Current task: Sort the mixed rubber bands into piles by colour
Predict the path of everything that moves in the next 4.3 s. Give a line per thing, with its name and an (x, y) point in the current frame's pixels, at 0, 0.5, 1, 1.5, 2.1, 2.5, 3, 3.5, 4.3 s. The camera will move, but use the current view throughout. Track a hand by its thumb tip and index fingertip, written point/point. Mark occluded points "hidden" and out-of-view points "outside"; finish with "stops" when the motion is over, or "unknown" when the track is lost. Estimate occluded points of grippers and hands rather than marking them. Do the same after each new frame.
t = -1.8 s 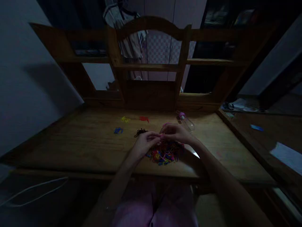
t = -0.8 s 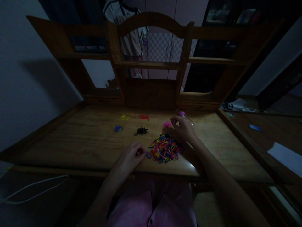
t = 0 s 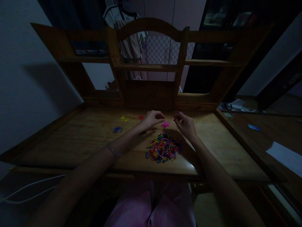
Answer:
blue rubber band: hidden hidden hidden hidden (168, 132) (169, 132) (162, 122) (118, 124) hidden
left hand: (165, 120)/(165, 119) (172, 139)/(180, 142) (169, 140)/(172, 141) (166, 133)/(167, 134) (168, 131)/(169, 131) (170, 133)/(170, 133) (159, 123)/(160, 122) (120, 124)/(119, 123) (147, 155)/(148, 156)
right hand: (176, 119)/(174, 118) (187, 111)/(184, 111) (190, 111)/(188, 110) (188, 111)/(186, 111) (187, 112)/(185, 112) stops

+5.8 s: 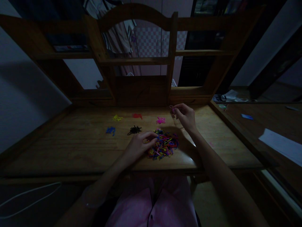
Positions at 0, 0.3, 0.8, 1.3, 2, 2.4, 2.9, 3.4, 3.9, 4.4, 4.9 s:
blue rubber band: (158, 138) (153, 133) (136, 134) (107, 130) (106, 130) hidden hidden hidden hidden hidden hidden
red rubber band: hidden hidden hidden (158, 127) (160, 121) (140, 117) hidden hidden hidden hidden hidden
left hand: (157, 140)/(159, 139) (154, 135)/(155, 135) (135, 134)/(135, 134) (105, 131)/(107, 129) (107, 128)/(106, 128) (142, 149)/(144, 149) (144, 143)/(148, 142) (141, 146)/(153, 135) (148, 143)/(152, 139) (145, 142)/(147, 133) (148, 136)/(154, 135)
right hand: (175, 109)/(173, 110) (157, 135)/(155, 133) (161, 122)/(160, 122) (161, 127)/(158, 127) (162, 121)/(160, 121) (144, 118)/(140, 118) (164, 115)/(159, 113) (166, 115)/(161, 112) stops

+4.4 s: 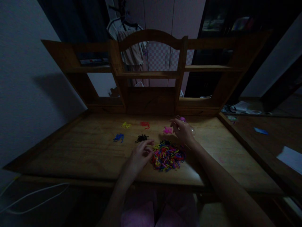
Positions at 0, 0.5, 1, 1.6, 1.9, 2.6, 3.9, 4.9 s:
yellow rubber band: hidden hidden (157, 144) (154, 144) (152, 139) (124, 122) hidden hidden
left hand: (151, 152)/(154, 142) (155, 146)/(160, 144) (157, 146)/(159, 148) (152, 145)/(154, 145) (151, 141)/(149, 139) (125, 120)/(125, 120) (163, 141)/(163, 142) (162, 145)/(164, 143)

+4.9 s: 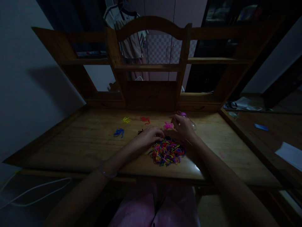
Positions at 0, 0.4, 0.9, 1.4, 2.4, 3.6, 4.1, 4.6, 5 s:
yellow rubber band: hidden (161, 135) (161, 135) hidden hidden hidden (154, 136) stops
yellow rubber band: hidden hidden hidden hidden (173, 137) (172, 135) (162, 132) (158, 131) (157, 133)
left hand: (162, 140)/(165, 138) (162, 134)/(161, 134) (161, 135)/(161, 134) (160, 136)/(160, 137) (160, 157)/(163, 155) (159, 149)/(158, 149) (154, 136)/(153, 133) (156, 135)/(156, 131) (154, 133)/(155, 131)
right hand: (174, 120)/(169, 119) (174, 121)/(169, 119) (175, 120)/(170, 118) (178, 148)/(178, 147) (176, 139)/(175, 139) (174, 135)/(174, 136) (165, 134)/(163, 133) (161, 132)/(160, 131) (161, 132)/(160, 132)

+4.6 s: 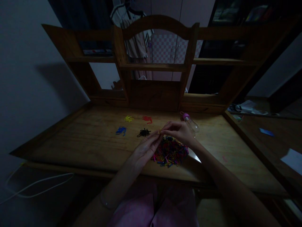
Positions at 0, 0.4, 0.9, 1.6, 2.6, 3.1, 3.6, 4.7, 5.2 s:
yellow rubber band: (159, 134) (157, 135) (155, 132) (128, 116) hidden hidden hidden hidden hidden
yellow rubber band: (160, 131) (160, 133) (157, 131) (129, 117) hidden hidden hidden hidden hidden
left hand: (159, 135)/(159, 131) (156, 132)/(157, 131) (152, 132)/(154, 130) (129, 108)/(130, 109) (127, 121)/(125, 121) (153, 138)/(152, 138) (157, 149)/(159, 150) (163, 155)/(164, 157) (153, 147)/(155, 147)
right hand: (163, 132)/(163, 131) (164, 132)/(163, 132) (177, 117)/(172, 121) (183, 114)/(179, 119) (179, 116)/(176, 121) stops

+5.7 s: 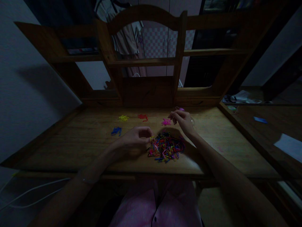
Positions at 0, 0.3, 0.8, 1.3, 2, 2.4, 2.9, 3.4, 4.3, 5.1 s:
yellow rubber band: (151, 139) (149, 130) (122, 114) (123, 117) hidden hidden hidden hidden hidden hidden
pink rubber band: hidden hidden hidden hidden hidden hidden (157, 145) (156, 140) (165, 121) hidden
left hand: (152, 140)/(152, 139) (151, 130)/(149, 129) (122, 116)/(122, 116) (126, 115)/(127, 116) (160, 134)/(166, 133) (157, 145)/(162, 145) (157, 144)/(158, 147) (157, 141)/(160, 141) (163, 156)/(168, 153) (159, 148)/(163, 147)
right hand: (172, 112)/(170, 118) (172, 112)/(170, 119) (172, 113)/(169, 119) (172, 113)/(169, 119) (176, 109)/(173, 116) (179, 107)/(175, 113) (179, 108)/(175, 114) (178, 109)/(175, 115) (168, 116)/(167, 122) (169, 115)/(168, 121)

